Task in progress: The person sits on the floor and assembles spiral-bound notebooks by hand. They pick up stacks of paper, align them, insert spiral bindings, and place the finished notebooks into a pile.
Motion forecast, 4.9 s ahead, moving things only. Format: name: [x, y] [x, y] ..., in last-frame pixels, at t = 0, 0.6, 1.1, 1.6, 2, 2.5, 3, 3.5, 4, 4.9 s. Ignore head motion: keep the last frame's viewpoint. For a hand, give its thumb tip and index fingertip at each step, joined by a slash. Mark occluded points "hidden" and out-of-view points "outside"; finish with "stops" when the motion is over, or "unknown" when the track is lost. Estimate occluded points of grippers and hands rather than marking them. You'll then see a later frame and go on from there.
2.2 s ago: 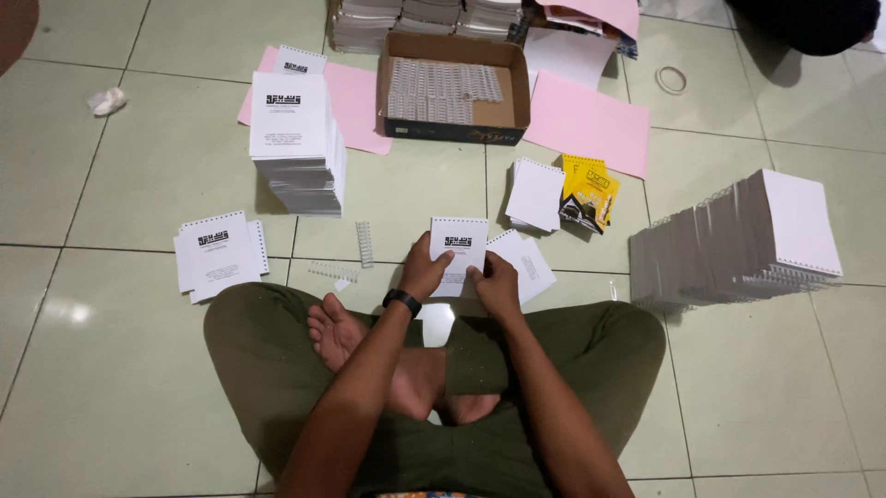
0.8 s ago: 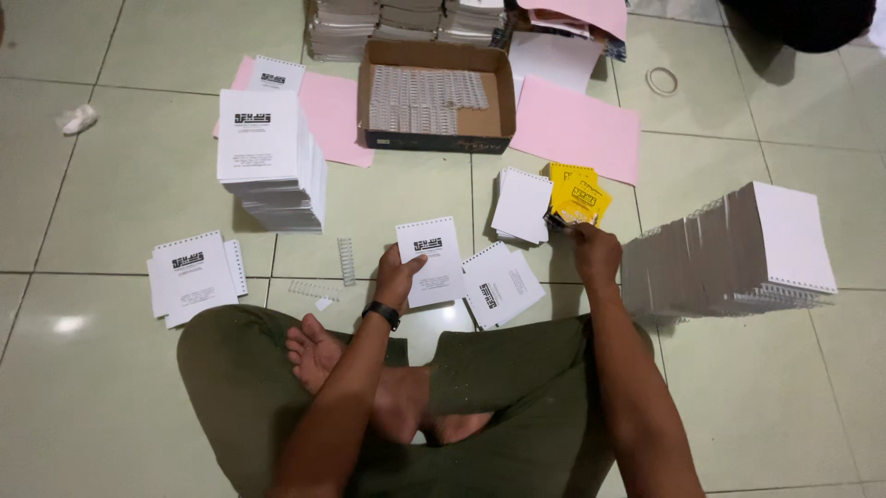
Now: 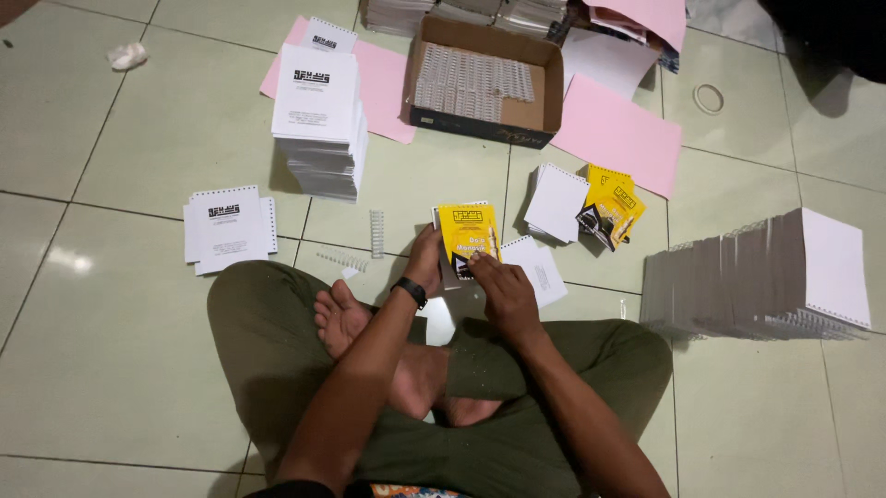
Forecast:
stack of punched notebook pages: [462, 252] [460, 250] [461, 247] [461, 248] [462, 247] [458, 240] [460, 222] [462, 229] [461, 220] [456, 236]
yellow printed notebook cover: [468, 239] [462, 244] [465, 240] [464, 244] [465, 243] [430, 222] hidden hidden hidden hidden
blank white punched sheet: [556, 202] [556, 202] [557, 199] [556, 199] [540, 203] [461, 234] hidden hidden hidden hidden
left hand: [447, 224]/[455, 220] [455, 234]/[448, 221] [457, 232]/[452, 221] [457, 234]/[452, 224] [456, 232]/[454, 225] [454, 229]/[440, 212] [449, 229]/[439, 210] [446, 226]/[439, 213] [447, 224]/[433, 212] [444, 232]/[433, 221]
right hand: [487, 276]/[467, 261] [547, 238]/[547, 208] [552, 230]/[544, 227] [549, 232]/[549, 230] [550, 225]/[544, 227] [476, 245]/[502, 212] [467, 237]/[479, 217] [473, 236]/[477, 224] [476, 235]/[476, 227] [465, 262]/[467, 239]

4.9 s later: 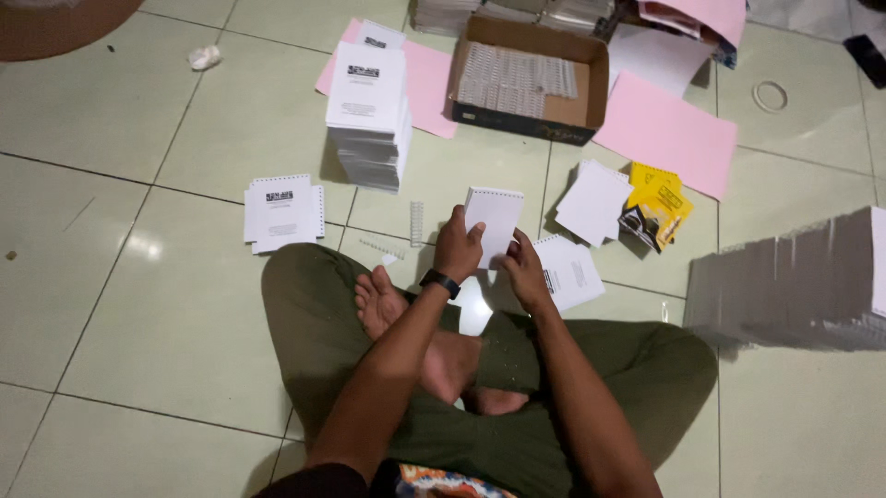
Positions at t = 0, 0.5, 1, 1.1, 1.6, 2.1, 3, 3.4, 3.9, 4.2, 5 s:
stack of punched notebook pages: [491, 227] [334, 227] [460, 321] [487, 334] [531, 365] [535, 384] [526, 398] [526, 392] [530, 394] [527, 396] [524, 389]
white wire spiral binding: [381, 248] [435, 247] [524, 245] [537, 277] [559, 308] [573, 339] [561, 345] [558, 340] [569, 347] stops
left hand: [479, 223]/[469, 212] [326, 225]/[309, 214] [449, 312]/[434, 291] [474, 322]/[466, 310] [522, 353]/[524, 320] [523, 378]/[505, 368] [514, 388]/[506, 373] [514, 386]/[522, 362] [518, 389]/[526, 367] [517, 390]/[528, 362] [513, 384]/[520, 358]
right hand: [499, 253]/[502, 231] [390, 249]/[387, 241] [523, 252]/[516, 238] [536, 282]/[530, 260] [566, 321]/[563, 296] [565, 360]/[562, 325] [542, 355]/[539, 342] [546, 347]/[544, 346] [550, 353]/[557, 351] [552, 354]/[551, 354] [557, 351]/[559, 351]

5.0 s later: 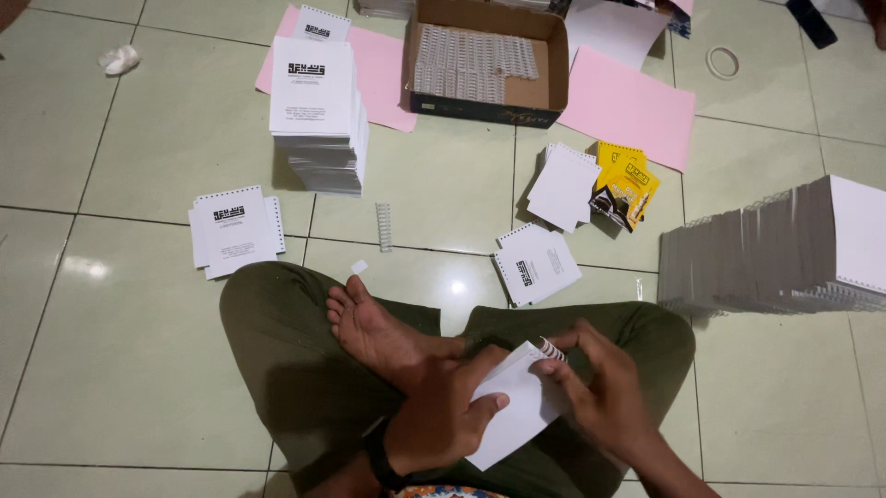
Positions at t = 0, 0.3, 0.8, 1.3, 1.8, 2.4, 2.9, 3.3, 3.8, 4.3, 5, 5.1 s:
stack of punched notebook pages: [515, 404] [511, 405] [512, 401] [508, 394] [509, 394] [519, 392] [525, 401] [515, 391] [516, 397] [520, 393] [536, 396] [535, 401]
white wire spiral binding: [552, 350] [549, 348] [548, 346] [545, 341] [547, 340] [554, 372] [554, 388] [540, 380] [542, 385] [549, 386] [567, 388] [566, 387]
left hand: [503, 400]/[508, 372] [502, 400]/[506, 371] [495, 393]/[502, 351] [489, 383]/[494, 348] [492, 382]/[496, 349] [495, 397]/[508, 373] [491, 407]/[516, 377] [487, 406]/[511, 372] [498, 402]/[511, 379] [497, 397]/[521, 367] [506, 404]/[521, 375] [511, 403]/[520, 375]
right hand: [545, 360]/[546, 357] [547, 362]/[552, 361] [550, 363]/[557, 367] [555, 360]/[555, 356] [562, 365]/[569, 363] [572, 389]/[571, 374] [561, 391]/[558, 377] [544, 392]/[542, 370] [536, 391]/[524, 378] [545, 389]/[543, 376] [565, 407]/[565, 366] [578, 403]/[574, 363]

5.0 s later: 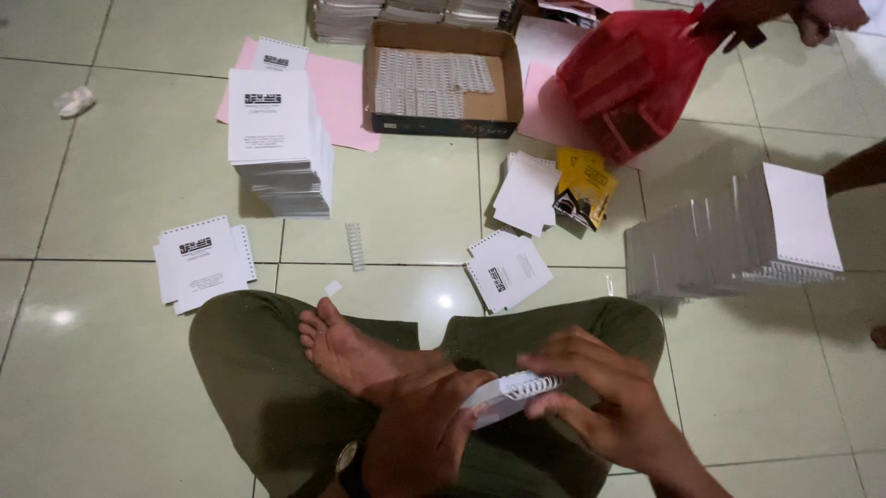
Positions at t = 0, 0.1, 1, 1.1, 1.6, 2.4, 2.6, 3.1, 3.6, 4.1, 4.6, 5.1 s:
stack of punched notebook pages: [501, 397] [502, 401] [519, 399] [516, 403] [515, 402] [514, 405] [519, 411] [519, 410] [518, 414] [510, 418] [508, 408] [506, 408]
white wire spiral binding: [530, 386] [529, 385] [546, 404] [545, 408] [542, 407] [541, 412] [546, 416] [545, 413] [545, 398] [539, 394] [540, 380] [540, 395]
left hand: [475, 408]/[488, 377] [480, 406]/[488, 378] [471, 420]/[495, 394] [470, 426]/[496, 396] [468, 418]/[495, 393] [466, 420]/[497, 398] [476, 425]/[503, 400] [485, 417]/[512, 397] [484, 421]/[512, 401] [485, 420]/[506, 396] [485, 408]/[497, 382] [481, 418]/[501, 386]
right hand: [527, 404]/[524, 364] [540, 398]/[534, 360] [555, 405]/[555, 368] [560, 401]/[564, 376] [551, 410]/[574, 388] [545, 421]/[534, 357] [547, 421]/[535, 388] [535, 428]/[529, 391] [534, 424]/[535, 394] [548, 416]/[529, 390] [538, 406]/[538, 379] [521, 399]/[519, 386]

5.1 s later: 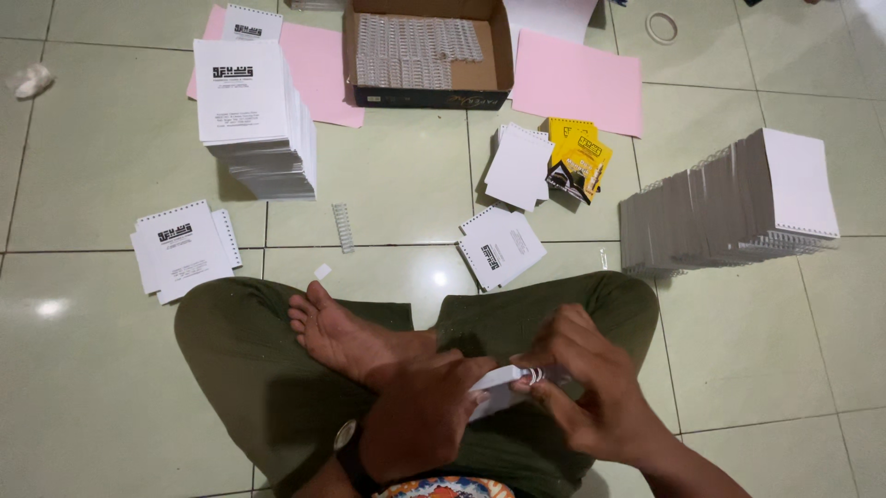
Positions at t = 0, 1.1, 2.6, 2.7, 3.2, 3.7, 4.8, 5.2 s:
stack of punched notebook pages: [501, 389] [541, 368] [789, 195] stops
white wire spiral binding: [536, 375] [566, 334] [786, 250] [790, 246] [790, 247] [788, 249] [791, 245] [796, 248]
left hand: [477, 398]/[496, 366] [522, 369]/[520, 345] [813, 177]/[782, 148] [810, 177]/[779, 149] [811, 179]/[781, 149] [808, 181]/[778, 152] [817, 181]/[772, 141] [813, 176]/[767, 149]
right hand: [517, 382]/[515, 367] [584, 350]/[600, 324] [849, 232]/[858, 231] [839, 256]/[850, 255] [741, 265]/[772, 255] [743, 263]/[786, 255] [742, 275]/[810, 268] [740, 250]/[812, 236]

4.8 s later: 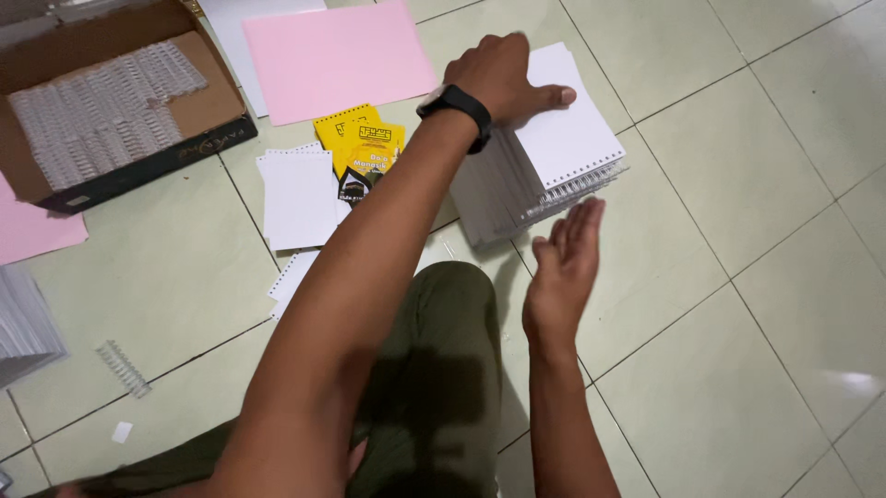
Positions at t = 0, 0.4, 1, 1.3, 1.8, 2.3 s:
stack of punched notebook pages: [565, 116] [563, 121] [559, 122] [553, 109] [546, 115] hidden
left hand: [574, 102]/[520, 67] [569, 97]/[517, 80] [565, 75]/[510, 71] [540, 86]/[511, 143] [534, 119]/[476, 159] [229, 424]/[128, 454]
right hand: [538, 246]/[604, 206] [518, 226]/[585, 175] [548, 217]/[615, 175] [622, 73]/[629, 131] [566, 116]/[584, 153] [425, 328]/[427, 319]

